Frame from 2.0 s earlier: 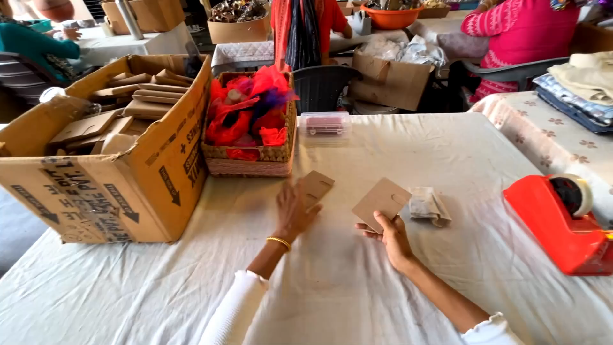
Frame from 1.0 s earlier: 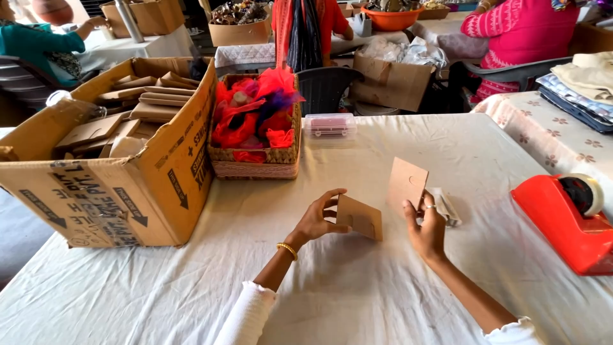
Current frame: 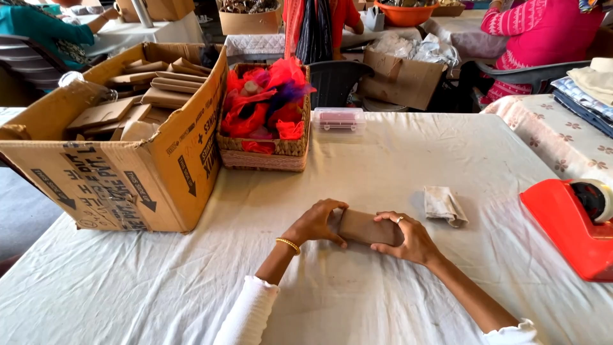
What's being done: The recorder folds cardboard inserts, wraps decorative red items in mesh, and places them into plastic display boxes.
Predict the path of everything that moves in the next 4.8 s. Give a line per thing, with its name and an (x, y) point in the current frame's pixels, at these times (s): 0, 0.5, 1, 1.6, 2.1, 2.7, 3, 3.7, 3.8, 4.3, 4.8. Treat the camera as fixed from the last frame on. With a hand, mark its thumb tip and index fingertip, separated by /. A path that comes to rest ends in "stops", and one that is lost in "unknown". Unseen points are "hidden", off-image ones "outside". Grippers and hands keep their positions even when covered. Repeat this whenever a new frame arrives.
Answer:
red mesh fabric sheet: hidden hidden hidden hidden hidden (254, 90) (264, 82) (306, 82) (323, 110) (416, 183) (398, 195)
left hand: (343, 248)/(346, 207) (343, 246)/(348, 209) (345, 243)/(348, 206) (344, 223)/(343, 183) (239, 116)/(237, 107) (223, 74)/(224, 73) (216, 57)/(216, 58) (292, 70)/(301, 58) (360, 154)/(359, 147) (325, 124)/(338, 101) (296, 137)/(297, 121)
right hand: (373, 249)/(378, 221) (372, 251)/(378, 220) (374, 254)/(376, 220) (382, 246)/(386, 209) (377, 249)/(380, 212) (375, 251)/(378, 212) (374, 254)/(376, 217) (371, 204)/(391, 170) (362, 187)/(396, 146) (447, 143)/(433, 143) (402, 160)/(399, 158)

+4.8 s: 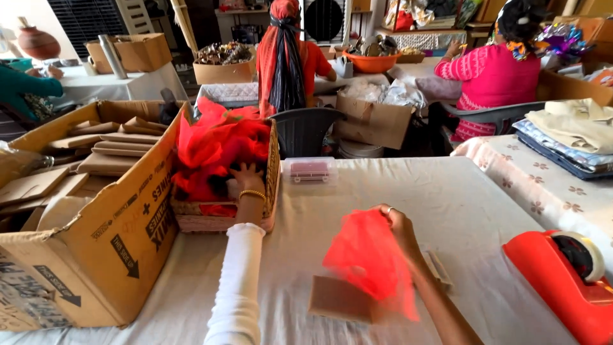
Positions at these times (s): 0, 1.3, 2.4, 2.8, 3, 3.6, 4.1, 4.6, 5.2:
red mesh fabric sheet: (372, 259) (388, 271) (346, 262) (360, 315) (353, 323) (348, 329) (354, 317) (348, 313) (342, 310)
left hand: (263, 191)/(264, 173) (363, 317)/(359, 229) (255, 223)/(256, 216) (266, 242)/(266, 248) (277, 244)/(271, 243) (299, 252)/(294, 231) (329, 335)/(333, 275) (309, 306)/(305, 273) outside
right hand: (372, 219)/(369, 217) (405, 216)/(413, 211) (400, 251)/(407, 242) (436, 258)/(425, 227) (402, 272)/(403, 247) (388, 282)/(396, 237) (362, 334)/(359, 279) outside/(370, 273) (411, 304)/(413, 296)

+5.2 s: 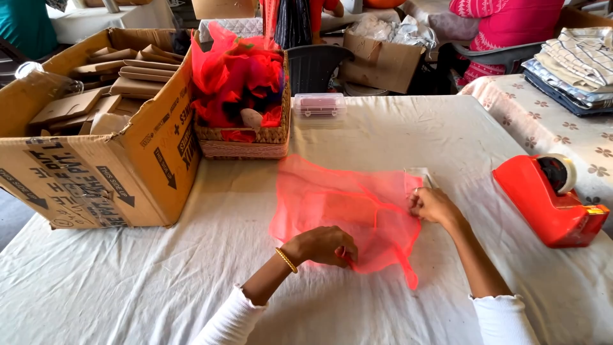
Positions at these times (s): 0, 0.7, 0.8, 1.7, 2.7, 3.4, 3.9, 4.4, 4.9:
red mesh fabric sheet: (350, 217) (355, 226) (356, 225) (351, 214) (338, 227) (348, 226) (352, 239) (348, 239) (355, 236)
left hand: (346, 268)/(351, 264) (342, 224)/(339, 188) (342, 228)/(337, 188) (336, 200)/(328, 198) (279, 207)/(282, 206) (346, 267)/(338, 246) (324, 287)/(330, 288) (332, 233)/(327, 211) (297, 236)/(303, 230)
right hand: (409, 214)/(411, 209) (353, 225)/(357, 194) (355, 229)/(360, 192) (367, 217)/(367, 195) (397, 223)/(389, 208) (360, 218)/(364, 203) (372, 199)/(372, 194) (379, 239)/(380, 206) (450, 224)/(441, 218)

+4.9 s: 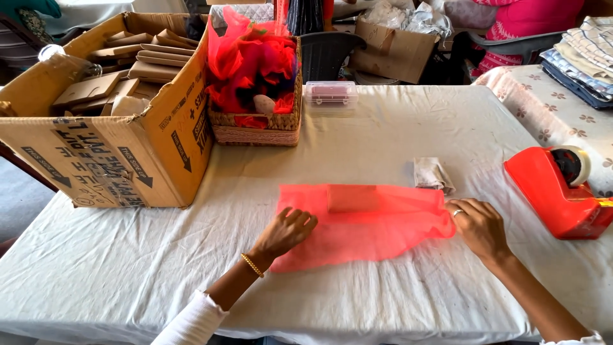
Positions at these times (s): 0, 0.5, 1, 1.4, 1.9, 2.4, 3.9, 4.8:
brown cardboard insert: (353, 198) (353, 198) (353, 198) (356, 182) (356, 183) (355, 196) (355, 196) (358, 192)
red mesh fabric sheet: (358, 224) (352, 225) (355, 228) (356, 214) (356, 209) (356, 208) (356, 205) (359, 200)
left hand: (301, 224)/(307, 218) (338, 194)/(333, 175) (338, 215)/(332, 187) (342, 204)/(339, 174) (338, 199)/(335, 171) (281, 176)/(288, 173) (348, 222)/(330, 169) (348, 208)/(337, 172)
right hand: (455, 214)/(446, 208) (370, 195)/(372, 171) (369, 219)/(365, 187) (366, 205)/(368, 171) (362, 198)/(366, 173) (373, 199)/(364, 189) (369, 210)/(374, 180) (367, 212)/(376, 174)

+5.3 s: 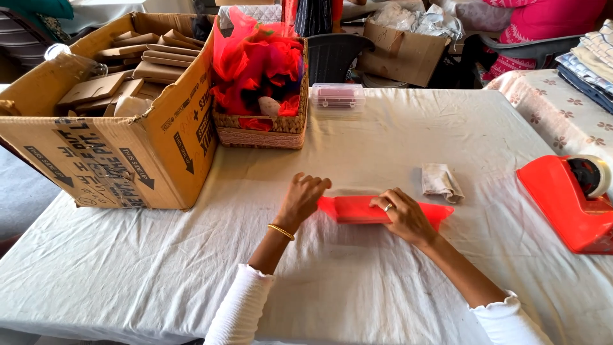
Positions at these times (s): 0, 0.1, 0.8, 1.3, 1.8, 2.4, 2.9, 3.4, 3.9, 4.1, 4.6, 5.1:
red mesh fabric sheet: (369, 210) (366, 209) (365, 214) (365, 214) (360, 209) (362, 213) (362, 214) (362, 215) (350, 213) (348, 213) (348, 213) (354, 213)
left hand: (316, 188)/(328, 186) (306, 186)/(314, 184) (359, 202)/(357, 187) (356, 228)/(350, 201) (330, 209)/(346, 198) (360, 229)/(360, 213) (359, 219)/(369, 203) (355, 220)/(372, 217) (356, 220)/(369, 215) (361, 217)/(365, 213) (356, 216)/(365, 213) (350, 214)/(349, 215)
right hand: (383, 215)/(374, 204) (380, 216)/(374, 204) (368, 224)/(373, 199) (370, 232)/(370, 201) (380, 224)/(372, 205) (375, 223)/(381, 214) (376, 218)/(382, 194) (404, 217)/(407, 210) (384, 205)/(378, 204) (383, 207)/(373, 205) (391, 202)/(392, 201) (378, 221)/(383, 212)

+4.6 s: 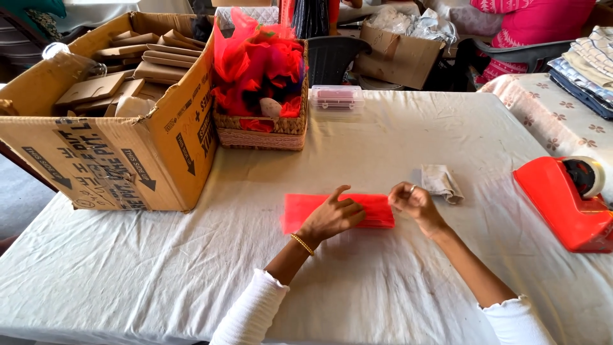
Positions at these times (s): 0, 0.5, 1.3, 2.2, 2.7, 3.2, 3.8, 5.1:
red mesh fabric sheet: (349, 212) (354, 212) (340, 212) (357, 212) (359, 212) (369, 211) stops
left hand: (356, 215)/(365, 212) (350, 213)/(349, 214) (318, 210)/(305, 172) (346, 200)/(352, 195) (348, 206)/(355, 198) (366, 218)/(355, 178) (361, 217)/(367, 205) (363, 218)/(370, 207)
right hand: (391, 200)/(392, 200) (377, 220)/(383, 211) (353, 240)/(346, 206) (352, 239)/(349, 210) (372, 212)/(369, 205) (369, 210)/(380, 182) (383, 209)/(375, 202) (394, 215)/(386, 207)

